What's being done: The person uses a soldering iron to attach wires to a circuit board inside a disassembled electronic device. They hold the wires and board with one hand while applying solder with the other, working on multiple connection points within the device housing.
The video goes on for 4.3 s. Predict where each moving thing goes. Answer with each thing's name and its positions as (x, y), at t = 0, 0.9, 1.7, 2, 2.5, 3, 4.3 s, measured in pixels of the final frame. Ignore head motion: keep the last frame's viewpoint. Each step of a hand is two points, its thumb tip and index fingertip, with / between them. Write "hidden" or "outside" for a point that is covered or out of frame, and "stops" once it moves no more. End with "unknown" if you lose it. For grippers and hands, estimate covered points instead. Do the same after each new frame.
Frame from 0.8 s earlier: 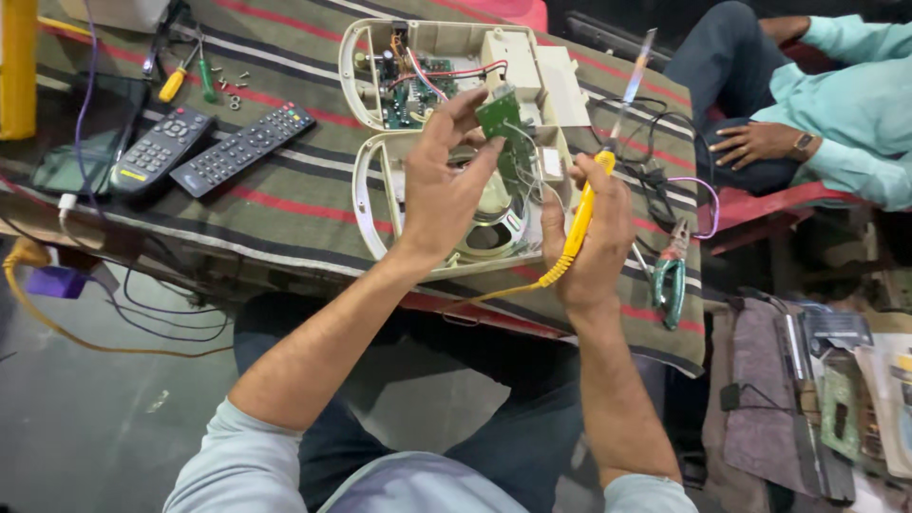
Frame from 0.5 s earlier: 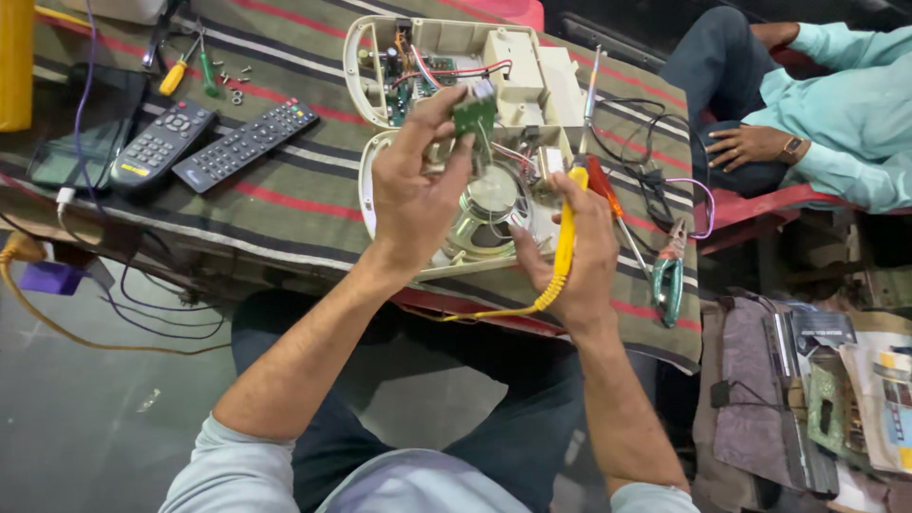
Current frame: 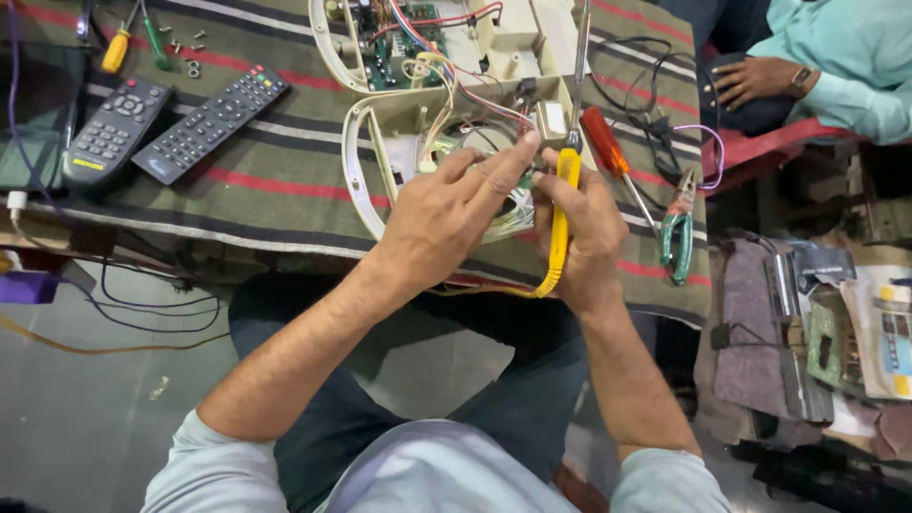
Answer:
small green circuit board with white wires: (519, 182) (517, 211) (513, 209) (514, 211) (498, 171) (489, 166) (478, 185)
yellow soldering iron: (569, 165) (574, 202) (568, 202) (571, 202) (572, 158) (581, 164) (617, 269)
left hand: (494, 200)/(527, 131) (486, 211)/(515, 185) (477, 218)/(511, 185) (485, 217)/(516, 187) (497, 174)/(511, 152) (486, 167)/(505, 149) (500, 176)/(504, 162)
right hand: (539, 201)/(541, 175) (544, 226)/(547, 211) (534, 220)/(540, 207) (543, 223)/(546, 208) (538, 178)/(551, 158) (551, 185)/(565, 156) (609, 273)/(620, 250)

